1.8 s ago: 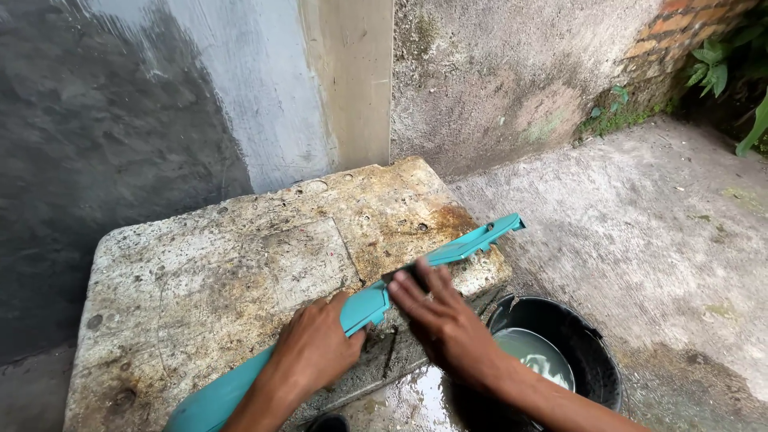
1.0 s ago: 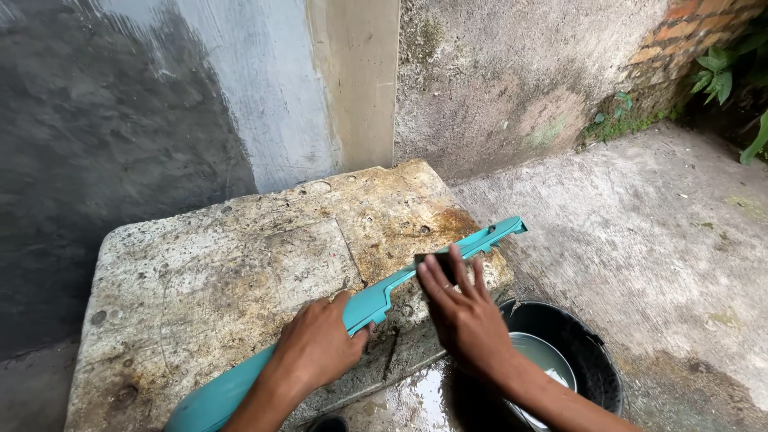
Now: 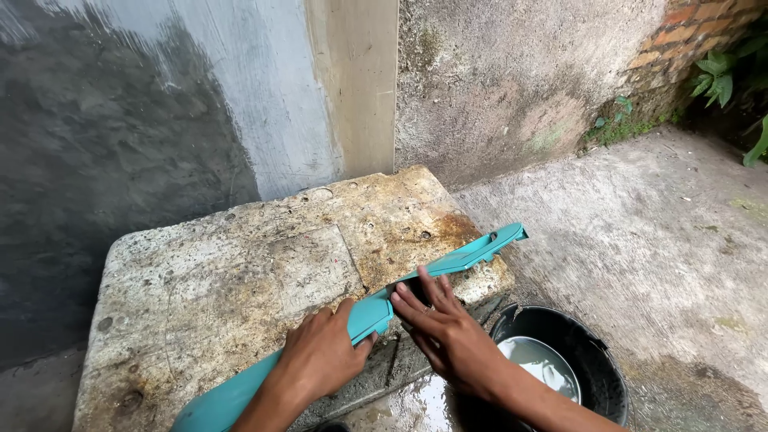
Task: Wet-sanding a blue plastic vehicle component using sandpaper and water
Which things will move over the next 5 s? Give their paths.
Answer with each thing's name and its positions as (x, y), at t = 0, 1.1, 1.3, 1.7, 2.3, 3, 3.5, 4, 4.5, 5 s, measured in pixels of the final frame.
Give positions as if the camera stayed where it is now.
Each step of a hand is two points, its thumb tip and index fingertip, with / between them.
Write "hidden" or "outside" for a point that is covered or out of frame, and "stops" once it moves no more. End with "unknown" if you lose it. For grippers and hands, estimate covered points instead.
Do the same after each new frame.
small black sandpaper piece: (410, 289) (446, 271) (412, 293) (412, 295) (423, 289) (437, 277) (423, 284) (421, 286) (424, 287) (428, 286)
right hand: (412, 322)/(396, 290) (437, 302)/(426, 270) (412, 325)/(401, 295) (415, 327)/(402, 295) (423, 321)/(408, 290) (433, 307)/(419, 275) (431, 309)/(415, 281) (425, 316)/(412, 282) (427, 318)/(414, 284) (431, 317)/(418, 283)

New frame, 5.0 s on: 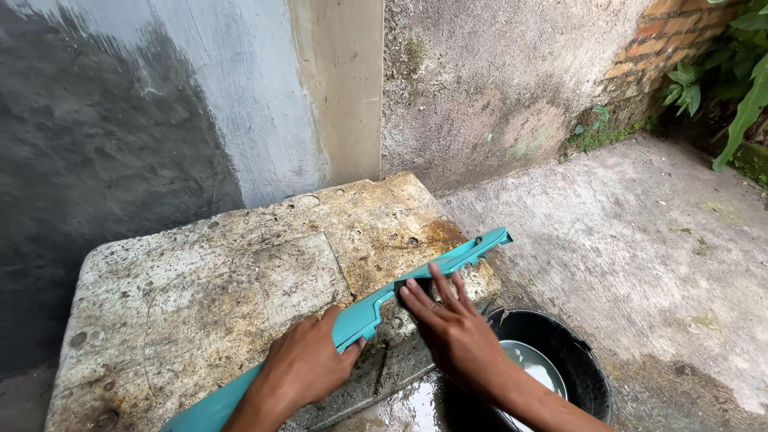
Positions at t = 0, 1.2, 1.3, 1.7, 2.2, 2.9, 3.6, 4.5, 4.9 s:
small black sandpaper piece: (415, 290) (461, 264) (428, 275) (454, 263) (447, 263) (451, 260) (459, 258) (442, 260) (437, 262)
right hand: (418, 321)/(405, 288) (447, 289)/(440, 257) (435, 303)/(418, 273) (447, 292)/(437, 261) (450, 293)/(433, 261) (448, 286)/(440, 255) (449, 288)/(443, 255) (443, 291)/(427, 260) (445, 285)/(424, 258)

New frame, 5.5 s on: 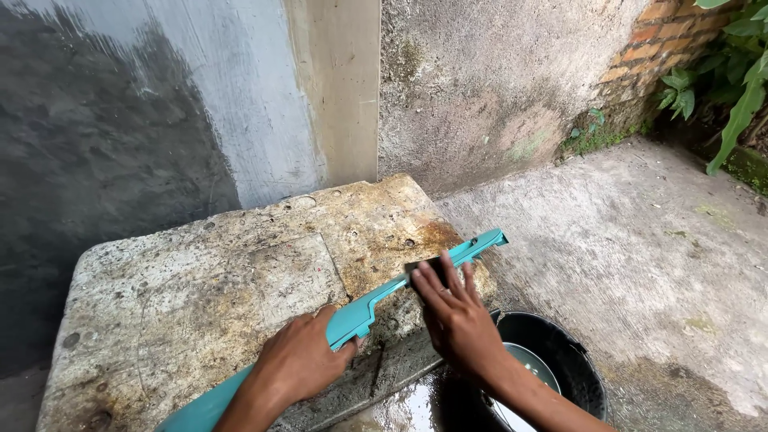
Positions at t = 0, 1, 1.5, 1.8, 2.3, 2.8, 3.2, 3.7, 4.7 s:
small black sandpaper piece: (426, 272) (416, 301) (416, 305) (409, 308) (412, 307) (420, 298) (403, 311) (409, 305) (412, 307)
left hand: (354, 343)/(340, 338) (356, 349)/(353, 305) stops
right hand: (425, 305)/(413, 272) (414, 309)/(407, 289) (415, 310)/(408, 289) (407, 313)/(399, 292) (408, 312)/(400, 293) (416, 302)/(405, 285) (399, 315)/(391, 296) (404, 309)/(394, 294) (406, 311)/(397, 293)

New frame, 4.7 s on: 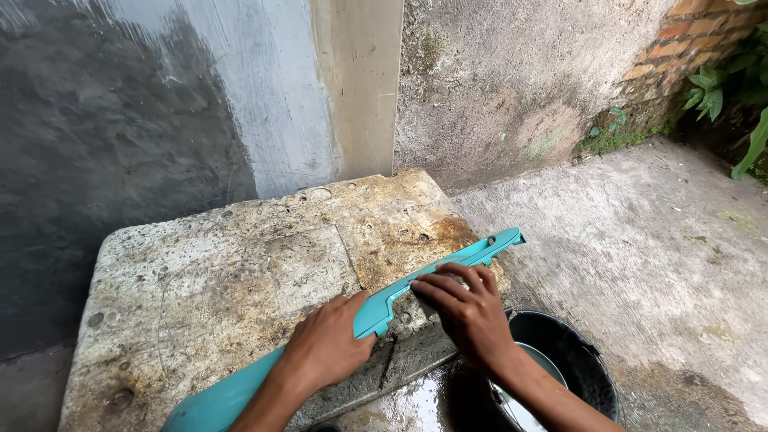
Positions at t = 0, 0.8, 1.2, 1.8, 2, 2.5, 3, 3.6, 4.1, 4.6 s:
small black sandpaper piece: (426, 299) (429, 293) (421, 301) (436, 292) (412, 310) (422, 305) (426, 303) (440, 279) (447, 276) (446, 273)
left hand: (362, 336)/(363, 295) (360, 338)/(363, 296) (360, 337)/(361, 296) (359, 338)/(362, 296) (360, 337)/(363, 298) (359, 334)/(369, 303) (362, 335)/(366, 299) (361, 330)/(368, 312) (361, 328)/(368, 327) (361, 330)/(362, 303)
right hand: (419, 302)/(411, 284) (422, 298)/(414, 281) (417, 304)/(408, 286) (430, 291)/(425, 277) (410, 309)/(402, 291) (421, 304)/(412, 286) (424, 304)/(411, 284) (440, 302)/(425, 273) (436, 307)/(430, 270) (431, 305)/(432, 268)

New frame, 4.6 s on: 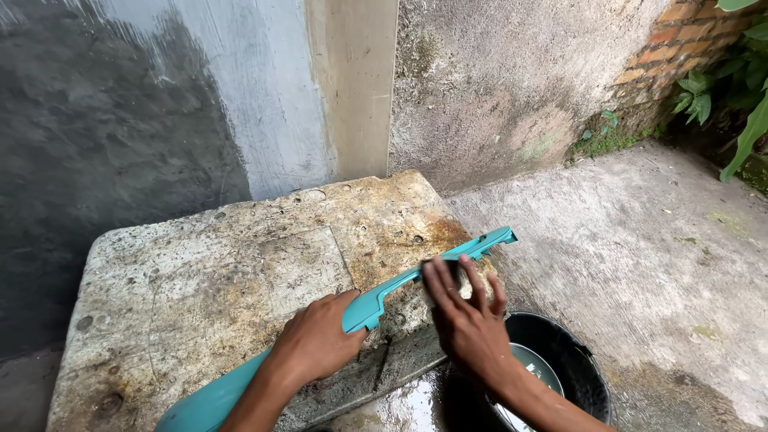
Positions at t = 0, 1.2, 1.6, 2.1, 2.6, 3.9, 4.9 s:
small black sandpaper piece: (440, 275) (454, 267) (444, 270) (459, 264) (460, 262) (439, 269) (450, 267)
left hand: (356, 332)/(357, 305) (358, 323)/(357, 328) (357, 325)/(358, 325) (355, 323)/(356, 327) (354, 324)/(355, 328) (355, 324)/(354, 323) (354, 325)/(352, 315)
right hand: (425, 307)/(426, 269) (443, 295)/(438, 259) (439, 299)/(430, 263) (448, 292)/(441, 260) (451, 288)/(447, 254) (435, 296)/(426, 263) (443, 292)/(433, 258)

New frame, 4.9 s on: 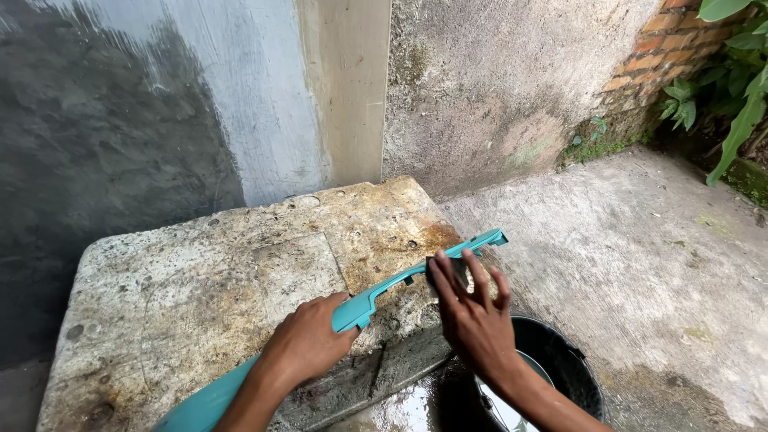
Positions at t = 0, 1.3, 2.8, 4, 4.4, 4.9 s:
small black sandpaper piece: (445, 272) (456, 266) (446, 269) (417, 281) stops
left hand: (349, 330)/(347, 321) (349, 329)/(349, 333) (350, 327)/(348, 328) (347, 336)/(342, 300) stops
right hand: (438, 297)/(428, 264) (458, 288)/(442, 258) (441, 292)/(429, 260) (417, 307)/(402, 274) (414, 311)/(404, 276) (421, 304)/(406, 272)

